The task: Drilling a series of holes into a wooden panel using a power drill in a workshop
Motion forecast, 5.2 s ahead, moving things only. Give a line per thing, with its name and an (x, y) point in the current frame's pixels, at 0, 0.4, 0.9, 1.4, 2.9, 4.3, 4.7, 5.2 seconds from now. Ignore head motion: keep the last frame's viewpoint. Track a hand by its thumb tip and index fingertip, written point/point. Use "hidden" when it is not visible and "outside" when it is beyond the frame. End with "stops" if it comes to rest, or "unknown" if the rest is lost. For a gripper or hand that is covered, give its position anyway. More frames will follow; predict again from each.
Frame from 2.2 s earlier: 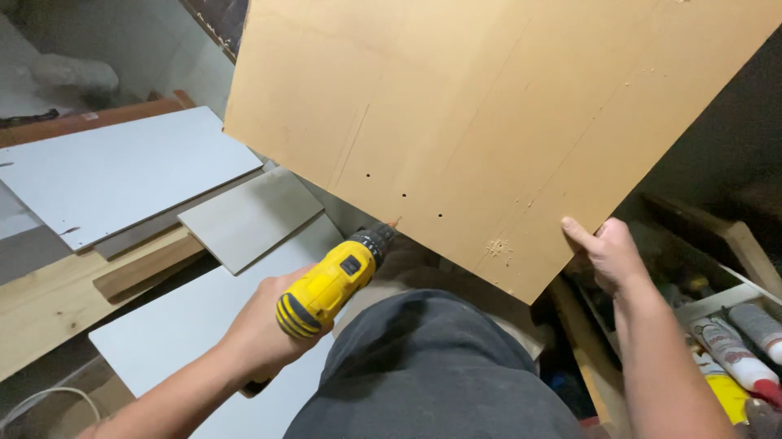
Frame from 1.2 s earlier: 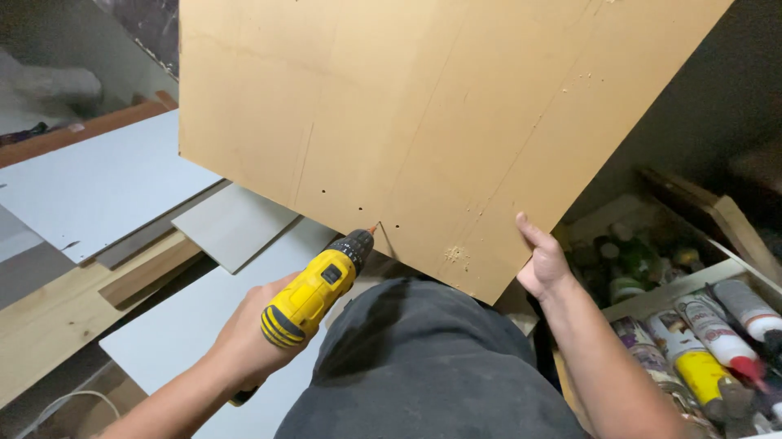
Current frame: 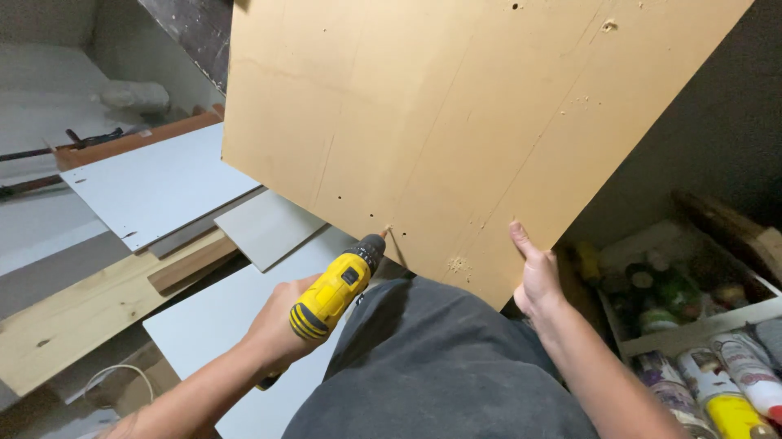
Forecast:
yellow cordless drill: (332, 290) (332, 284) (339, 272) (263, 279) (250, 242) (242, 233) stops
tan wooden panel with holes: (441, 95) (440, 94) (445, 88) (447, 97) (453, 94) (454, 94) stops
left hand: (326, 317)/(326, 316) (326, 316)/(328, 310) (332, 314)/(336, 302) (266, 320)/(260, 310) (253, 279)/(241, 279) (242, 266)/(228, 263) (239, 266)/(230, 261) (245, 266)/(237, 263)
right hand: (511, 228)/(516, 226) (511, 229)/(516, 228) (514, 226)/(525, 233) (508, 222)/(518, 224) (511, 223)/(520, 227) (521, 233)/(528, 225) (522, 235)/(534, 225) (523, 236)/(534, 231)

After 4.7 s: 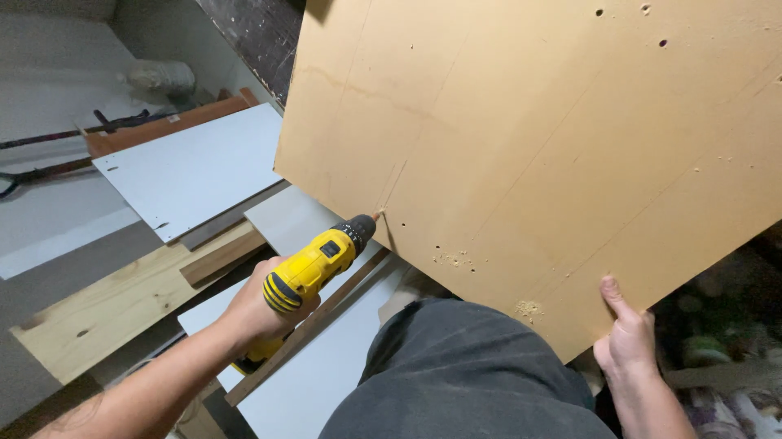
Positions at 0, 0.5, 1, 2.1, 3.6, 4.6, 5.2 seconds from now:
yellow cordless drill: (313, 267) (313, 268) (316, 264) (321, 253) (323, 256) (261, 268) (284, 269)
tan wooden panel with holes: (540, 116) (542, 115) (543, 114) (551, 94) (537, 84) (583, 116) (587, 120)
left hand: (308, 304)/(300, 300) (313, 303)/(304, 300) (316, 300)/(309, 297) (319, 292)/(312, 292) (314, 291)/(314, 282) (265, 310)/(271, 295) (282, 308)/(282, 292)
right hand: (606, 280)/(617, 267) (607, 280)/(615, 272) (608, 281)/(617, 273) (612, 270)/(615, 268) (592, 266)/(608, 270) (676, 293)/(688, 283) (679, 296)/(699, 275)

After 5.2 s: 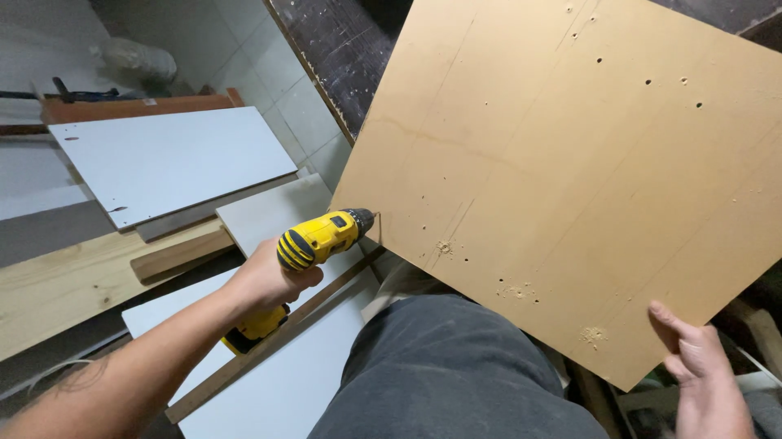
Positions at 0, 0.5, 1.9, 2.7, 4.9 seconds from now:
yellow cordless drill: (319, 239) (318, 239) (292, 253) (299, 259) (338, 324)
tan wooden panel with holes: (582, 152) (582, 152) (524, 137) (525, 136) hidden
left hand: (313, 277)/(312, 262) (314, 275)/(305, 265) (297, 288)/(293, 280) (299, 291)/(294, 283) (342, 347)/(344, 334)
right hand: (653, 307)/(667, 291) (661, 299)/(664, 314) (654, 253)/(659, 255) (658, 243)/(666, 242) unknown

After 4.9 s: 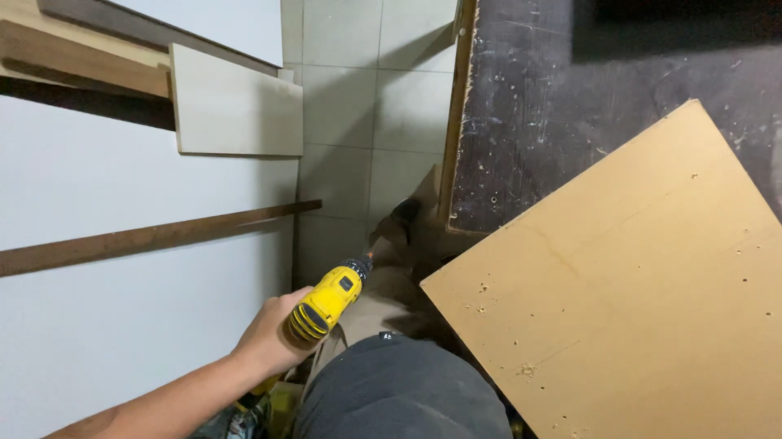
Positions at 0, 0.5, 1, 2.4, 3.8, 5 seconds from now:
yellow cordless drill: (328, 300) (298, 298) (277, 273) (516, 376) (424, 343) (417, 387)
tan wooden panel with holes: hidden (625, 267) (588, 214) (602, 229) (499, 154) (534, 172)
left hand: (323, 328)/(328, 313) (297, 334)/(304, 300) (269, 315)/(258, 306) (496, 426)/(482, 407) (403, 373)/(421, 355) (414, 434)/(390, 427)

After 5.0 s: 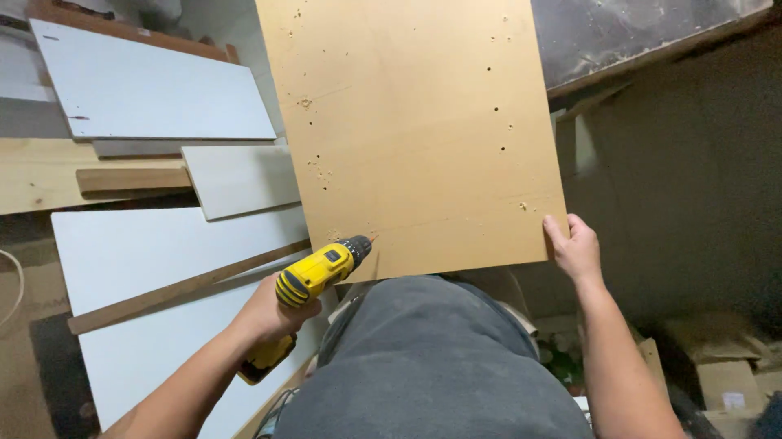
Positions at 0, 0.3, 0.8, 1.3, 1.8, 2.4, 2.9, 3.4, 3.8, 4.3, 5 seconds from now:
yellow cordless drill: (316, 272) (320, 269) (321, 265) (329, 260) (339, 258) (339, 259) (330, 258) (327, 256) (333, 257) (346, 256) (354, 255)
left hand: (322, 308)/(305, 310) (323, 301)/(307, 306) (324, 297)/(313, 290) (332, 289)/(316, 287) (341, 287)/(325, 285) (344, 288)/(325, 287) (336, 291)/(313, 295) (334, 286)/(316, 291) (342, 292)/(320, 289) (350, 289)/(330, 289) (359, 288)/(340, 286)
right hand: (544, 216)/(549, 226) (530, 208)/(529, 213) (533, 208)/(535, 210) (532, 208)/(534, 211) (532, 208)/(533, 210) (531, 209)/(533, 210) stops

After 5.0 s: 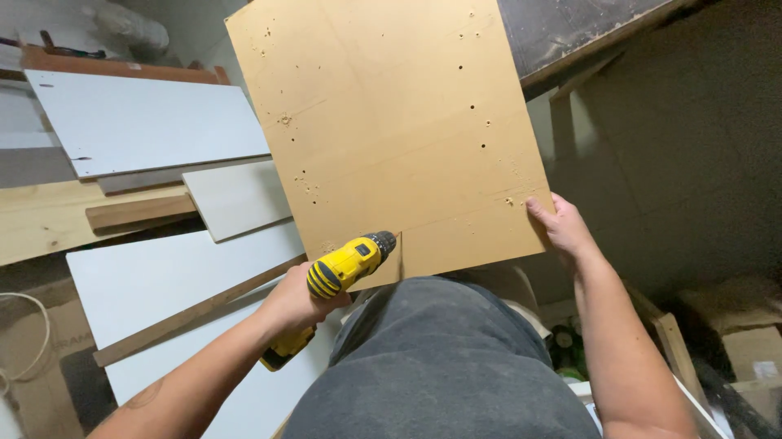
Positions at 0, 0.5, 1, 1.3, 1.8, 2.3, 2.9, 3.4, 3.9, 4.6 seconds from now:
left hand: (353, 298)/(335, 298) (354, 303)/(339, 291) (340, 300)/(329, 292) (335, 296)/(322, 295) (337, 304)/(329, 298) (341, 304)/(330, 297) (343, 302)/(334, 296) (345, 296)/(333, 291) stops
right hand: (517, 197)/(519, 197) (512, 205)/(520, 207) (510, 218)/(518, 223) (511, 219)/(519, 224) (511, 219)/(519, 222) (511, 219)/(520, 221) (510, 219)/(519, 222) (511, 220)/(521, 224) (510, 218)/(520, 227) (539, 242)/(518, 236)

